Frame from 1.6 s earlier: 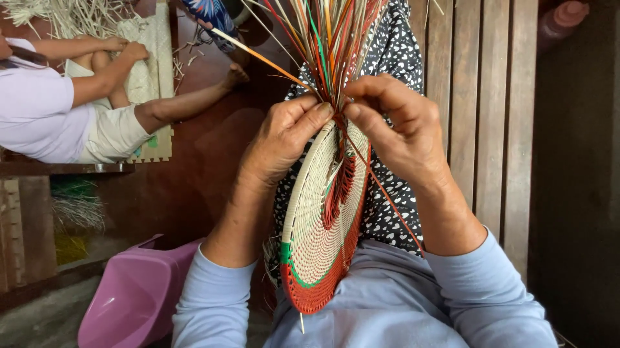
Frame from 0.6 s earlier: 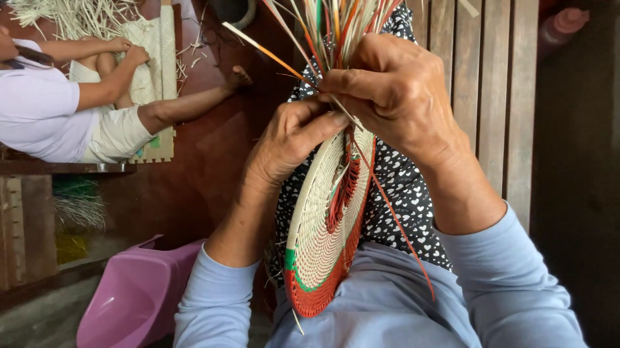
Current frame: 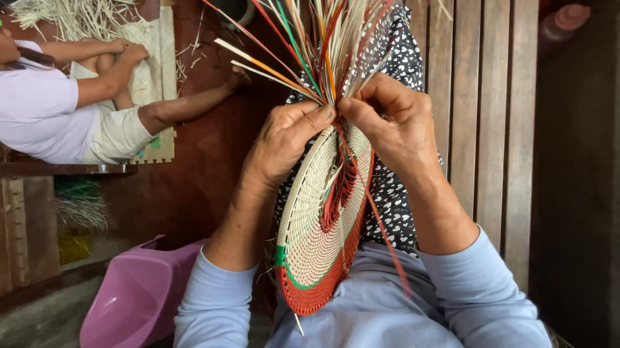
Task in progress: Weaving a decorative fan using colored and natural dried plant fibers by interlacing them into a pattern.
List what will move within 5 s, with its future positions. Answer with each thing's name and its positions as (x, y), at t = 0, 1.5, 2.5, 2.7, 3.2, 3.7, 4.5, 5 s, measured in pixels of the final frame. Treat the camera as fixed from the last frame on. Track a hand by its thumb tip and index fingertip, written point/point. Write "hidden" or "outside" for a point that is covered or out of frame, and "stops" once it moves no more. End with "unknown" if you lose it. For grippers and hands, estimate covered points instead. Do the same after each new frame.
woven fan with loose fiber ends: (329, 193) (331, 193) (312, 196) (302, 198) (305, 199) (308, 193) (312, 190) (313, 189)
left hand: (329, 111)/(309, 135) (335, 108)/(325, 138) (311, 114)/(320, 123) (305, 121)/(324, 112) (304, 123)/(304, 143) (301, 124)/(305, 142) (307, 133)/(296, 148) (304, 135)/(298, 140)
right hand: (342, 100)/(358, 116) (344, 98)/(354, 101) (311, 147)/(314, 143) (307, 181)/(303, 171) (314, 141)/(312, 126) (328, 149)/(302, 135) (312, 148)/(309, 131) (304, 165)/(305, 161)

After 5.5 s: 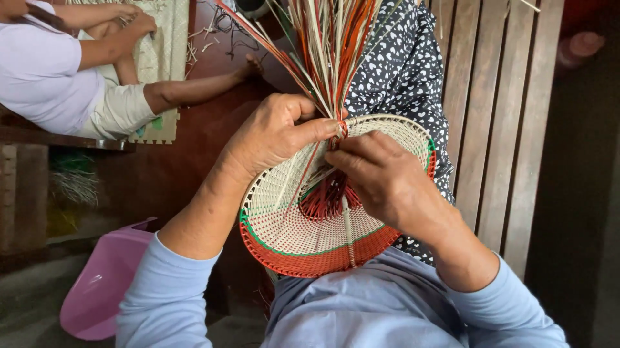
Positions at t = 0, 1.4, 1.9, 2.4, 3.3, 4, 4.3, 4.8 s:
woven fan with loose fiber ends: (335, 182) (343, 177) (341, 175) (343, 175) (343, 179) (349, 179) stops
left hand: (334, 127)/(309, 137) (341, 121)/(334, 132) (334, 120)/(319, 131) (342, 119)/(327, 134) (339, 124)/(301, 138) (342, 128)/(321, 140) (338, 124)/(331, 139) (342, 127)/(302, 136)
right hand: (342, 161)/(328, 159) (345, 113)/(346, 117) (361, 92)/(373, 98) (327, 81)/(337, 86) (354, 206)/(349, 200) (358, 90)/(365, 106) (373, 122)/(367, 121) (370, 106)/(370, 111)

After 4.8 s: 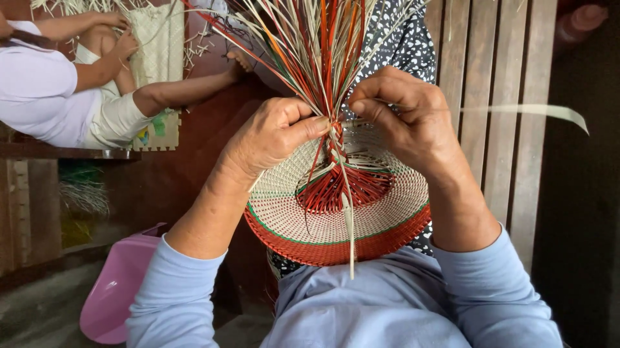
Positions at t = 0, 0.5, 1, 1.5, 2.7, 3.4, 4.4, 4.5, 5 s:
woven fan with loose fiber ends: (341, 176) (343, 174) (344, 177) (345, 177) (337, 178) (425, 204) (410, 170) (407, 170) (404, 170)
left hand: (329, 123)/(290, 135) (336, 128)/(316, 133) (333, 116)/(301, 136) (335, 117)/(296, 131) (338, 122)/(339, 127) (409, 98)/(411, 107) (406, 90)/(417, 89) (404, 92)/(414, 89) (402, 88)/(409, 91)
right hand: (353, 100)/(355, 106) (319, 102)/(315, 96) (354, 110)/(345, 106) (344, 89)/(341, 83) (320, 189)/(314, 176) (522, 240)/(519, 197) (424, 73)/(413, 68) (422, 73)/(414, 71) (404, 68)/(406, 75)

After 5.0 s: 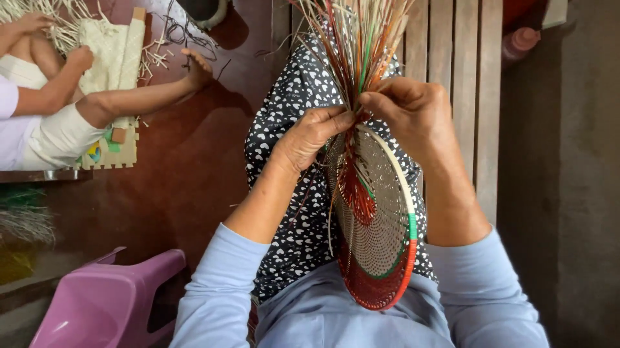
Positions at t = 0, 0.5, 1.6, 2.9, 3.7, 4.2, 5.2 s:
left hand: (362, 112)/(369, 114) (348, 112)/(366, 114) (346, 113)/(358, 117) (358, 112)/(371, 117) (352, 114)/(366, 113) (356, 110)/(370, 111) (361, 117)/(376, 118)
right hand: (362, 94)/(364, 100) (349, 194)/(347, 194) (355, 119)/(342, 113) (366, 108)/(362, 104) (372, 106)/(367, 112) (372, 112)/(358, 103) (375, 125)/(371, 124)

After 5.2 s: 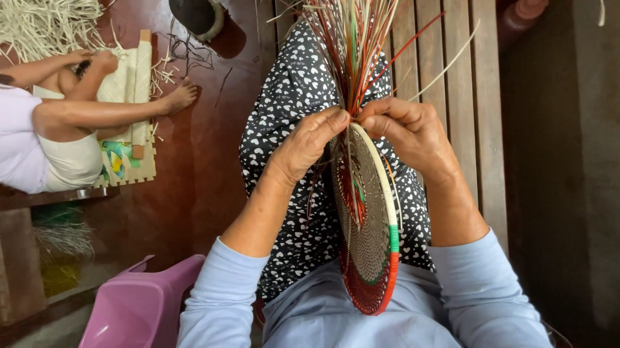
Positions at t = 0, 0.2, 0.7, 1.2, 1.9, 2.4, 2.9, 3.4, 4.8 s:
woven fan with loose fiber ends: (362, 193) (363, 195) (364, 195) (362, 192) (359, 189) (352, 193) (349, 188) (341, 199) (322, 202)
left hand: (347, 113)/(365, 113) (350, 110)/(367, 119) (354, 111)/(369, 113) (353, 106)/(366, 107) (348, 106)/(361, 100) (339, 109)/(353, 111) (332, 116)/(349, 115) (328, 121)/(340, 119) (315, 138)/(333, 128)
right hand: (362, 121)/(358, 120) (367, 104)/(365, 111) (366, 93)/(362, 95) (356, 94)/(360, 101) (364, 93)/(364, 101) (346, 189)/(342, 192) (349, 315)/(323, 301) (345, 133)/(340, 124) (288, 284)/(287, 269)

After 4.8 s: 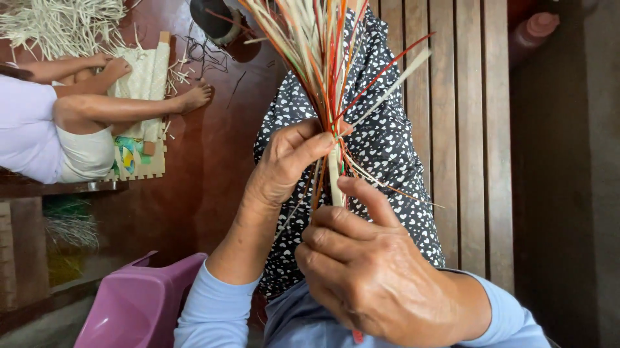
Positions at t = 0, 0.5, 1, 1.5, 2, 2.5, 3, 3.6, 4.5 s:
woven fan with loose fiber ends: (336, 198) (333, 212) (327, 211) (319, 212) (318, 212) (297, 216) (302, 225) (305, 228) (308, 225)
left hand: (330, 138)/(347, 130) (328, 137)/(332, 149) (315, 138)/(321, 144) (305, 134)/(311, 144) (301, 133)/(314, 140) (295, 146)/(319, 136) (301, 147)/(325, 142) (307, 145)/(318, 157) (307, 152)/(316, 158)
right hand: (303, 272)/(300, 259) (338, 141)/(338, 132) (324, 121)/(324, 126) (321, 140)/(310, 131) (316, 153)/(310, 151) (312, 187)/(299, 189) (322, 162)/(321, 159) (311, 135)/(319, 133) (339, 149)/(341, 161)

